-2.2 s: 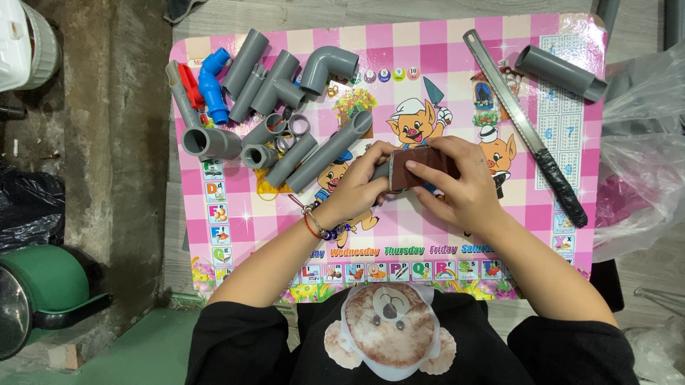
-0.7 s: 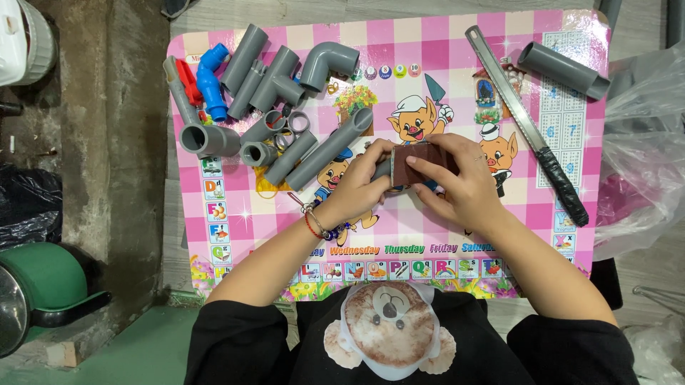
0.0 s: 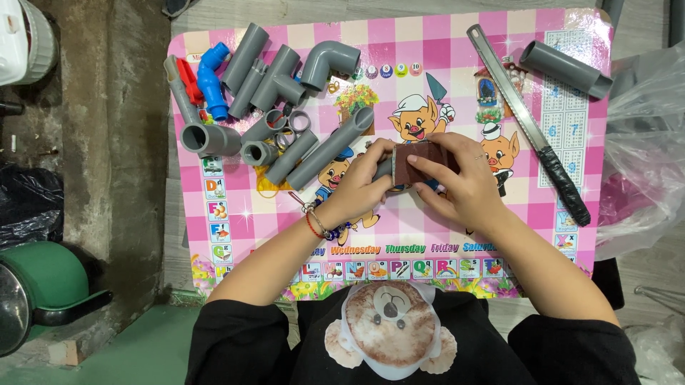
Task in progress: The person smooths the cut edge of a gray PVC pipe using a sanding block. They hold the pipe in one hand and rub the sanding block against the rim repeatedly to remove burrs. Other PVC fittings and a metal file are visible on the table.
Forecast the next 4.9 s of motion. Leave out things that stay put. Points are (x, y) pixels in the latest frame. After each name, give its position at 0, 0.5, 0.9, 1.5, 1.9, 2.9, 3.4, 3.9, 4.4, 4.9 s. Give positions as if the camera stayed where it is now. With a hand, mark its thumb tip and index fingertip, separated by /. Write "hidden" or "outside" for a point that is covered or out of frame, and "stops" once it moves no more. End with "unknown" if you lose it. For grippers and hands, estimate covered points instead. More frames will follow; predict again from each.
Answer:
brown sanding block: (424, 163) (425, 162) (425, 162) (425, 162) (437, 151) (431, 156) (426, 160) stops
right hand: (416, 179)/(411, 158) (415, 178)/(410, 156) (416, 178)/(410, 157) (416, 177)/(411, 156) (426, 167)/(424, 144) (421, 173)/(419, 151) (419, 174)/(416, 150) stops

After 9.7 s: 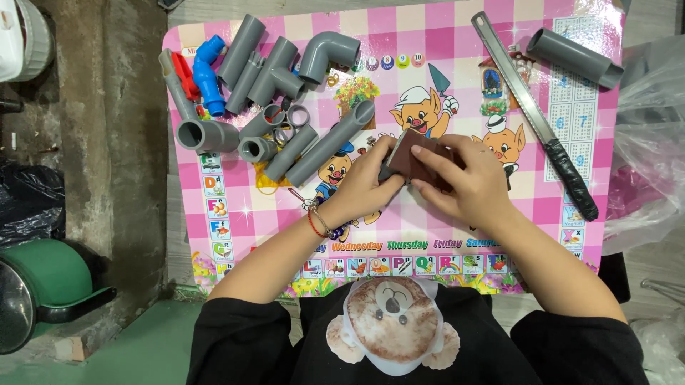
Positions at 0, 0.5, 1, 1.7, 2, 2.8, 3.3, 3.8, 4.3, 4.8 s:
brown sanding block: (421, 159) (421, 158) (429, 148) (436, 144) (435, 146) (422, 165) (428, 155) (421, 162) (431, 147) (418, 165)
short gray PVC pipe with angled cut: (387, 169) (388, 168) (393, 165) (394, 160) (394, 159) (395, 157) (394, 154) (395, 156) (393, 162) (393, 161)
left hand: (398, 174)/(404, 156) (400, 174)/(404, 155) (402, 172)/(405, 153) (404, 167)/(406, 147) (405, 161)/(408, 140) (407, 166)/(411, 138) (404, 162)/(408, 139) (404, 163)/(409, 140) (405, 167)/(409, 141) (406, 172)/(407, 148)
right hand: (417, 176)/(417, 146) (418, 173)/(417, 143) (423, 168)/(424, 137) (423, 167)/(425, 134) (426, 164)/(428, 130) (415, 177)/(413, 148) (420, 170)/(419, 139) (417, 175)/(414, 147) (425, 166)/(425, 135) (415, 179)/(416, 146)

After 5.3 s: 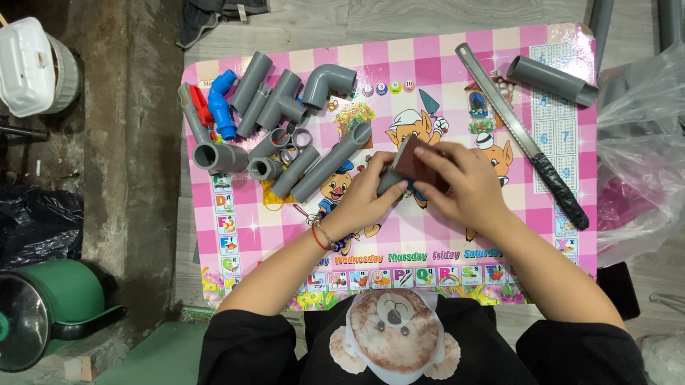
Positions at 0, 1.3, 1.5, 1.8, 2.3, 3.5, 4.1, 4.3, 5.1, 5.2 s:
brown sanding block: (423, 163) (411, 177) (413, 175) (421, 166) (414, 175) (425, 161) (425, 162) (412, 178) (417, 170) (430, 157)
right hand: (417, 183)/(417, 152) (410, 194)/(408, 164) (412, 193)/(410, 162) (412, 187)/(410, 156) (410, 193)/(407, 161) (415, 184)/(415, 149) (418, 182)/(418, 150) (409, 192)/(407, 161) (412, 187)/(412, 154) (417, 180)/(419, 145)

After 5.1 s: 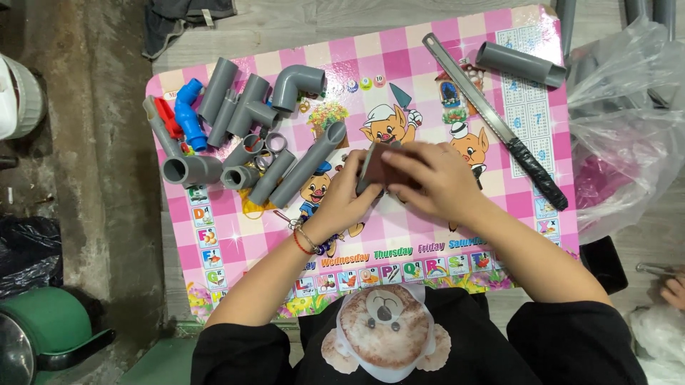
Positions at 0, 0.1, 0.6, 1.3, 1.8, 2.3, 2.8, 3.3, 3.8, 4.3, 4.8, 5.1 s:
brown sanding block: (393, 167) (404, 152) (387, 174) (386, 178) (397, 163) (393, 167) (394, 165) (392, 167) (388, 171) (399, 160) (391, 173) (392, 176)

